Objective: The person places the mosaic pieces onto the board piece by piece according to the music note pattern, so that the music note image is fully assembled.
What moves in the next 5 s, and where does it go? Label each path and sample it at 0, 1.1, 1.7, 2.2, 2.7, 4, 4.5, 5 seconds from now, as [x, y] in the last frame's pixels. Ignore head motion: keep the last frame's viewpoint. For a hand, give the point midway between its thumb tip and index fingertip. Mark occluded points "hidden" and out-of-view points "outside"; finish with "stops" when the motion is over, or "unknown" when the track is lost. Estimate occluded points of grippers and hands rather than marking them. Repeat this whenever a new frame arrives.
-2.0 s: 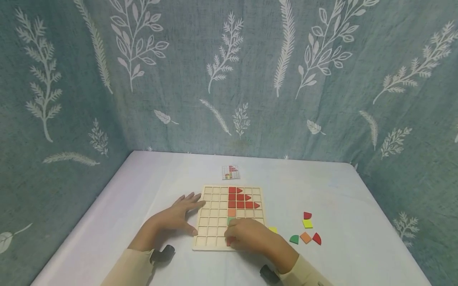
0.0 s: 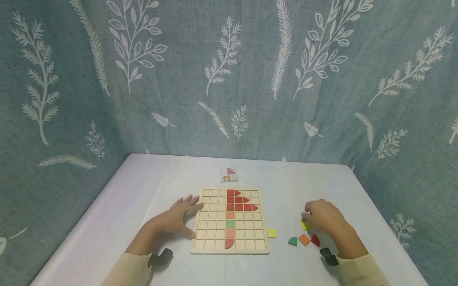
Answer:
red quarter-circle tile: hidden [295, 211] [264, 208] [238, 212] [221, 219] [219, 223] stops
right hand: [298, 215] [289, 214] [257, 211] [233, 216] [218, 222] [214, 226] [220, 221] [237, 219]

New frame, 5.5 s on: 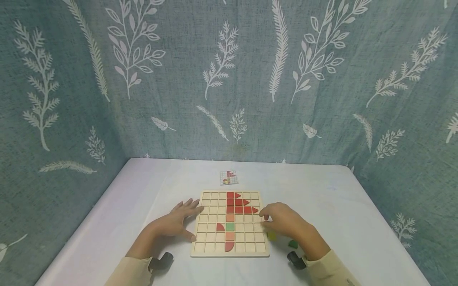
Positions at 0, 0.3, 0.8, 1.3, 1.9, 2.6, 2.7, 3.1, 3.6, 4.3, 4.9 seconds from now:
red quarter-circle tile: [316, 242] [316, 242] [316, 242] [315, 240] [296, 228] [289, 226] [286, 226] [272, 218] [238, 218] [214, 225] [211, 227]
yellow square tile: [306, 227] [306, 227] [306, 227] [306, 227] [293, 217] hidden hidden hidden [292, 215] stops
right hand: [255, 220] [265, 220] [292, 224] [310, 244] [292, 224] [284, 229] [282, 228] [266, 221] [233, 222] [210, 228] [206, 229]

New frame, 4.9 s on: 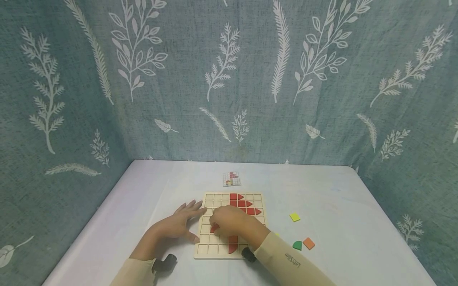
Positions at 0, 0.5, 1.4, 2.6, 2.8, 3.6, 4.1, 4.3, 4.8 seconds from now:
right hand: [209, 230] [210, 232] [210, 230] [213, 230] [221, 229] [261, 220] [281, 223] [288, 226] [297, 222]

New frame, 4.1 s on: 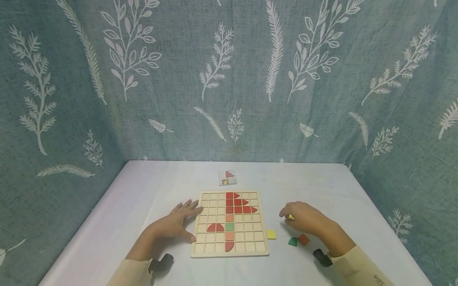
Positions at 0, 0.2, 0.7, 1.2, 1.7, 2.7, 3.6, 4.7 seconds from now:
yellow square tile: [291, 216] [291, 216] [291, 216] [289, 214] [287, 216] [241, 220] [219, 236] [220, 236]
right hand: [276, 220] [284, 223] [292, 219] [284, 218] [279, 218] [234, 221] [212, 240] [214, 239]

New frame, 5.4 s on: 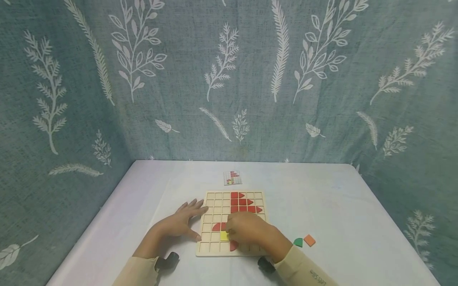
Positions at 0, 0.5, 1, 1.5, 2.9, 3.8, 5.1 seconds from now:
yellow square tile: [275, 237] [275, 237] [275, 237] [276, 236] [247, 230] [226, 244] [224, 247]
right hand: [225, 236] [247, 229] [266, 230] [271, 237] [243, 230] [222, 245] [226, 247]

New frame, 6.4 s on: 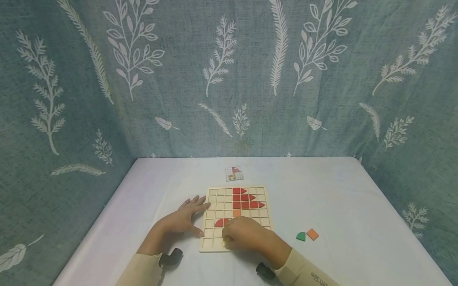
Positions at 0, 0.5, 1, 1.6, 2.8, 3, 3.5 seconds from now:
orange square tile: [312, 234] [312, 234] hidden hidden [288, 221] [272, 221] [243, 223]
right hand: [223, 242] [235, 232] [269, 226] [294, 235] [277, 224] [264, 223] [237, 225]

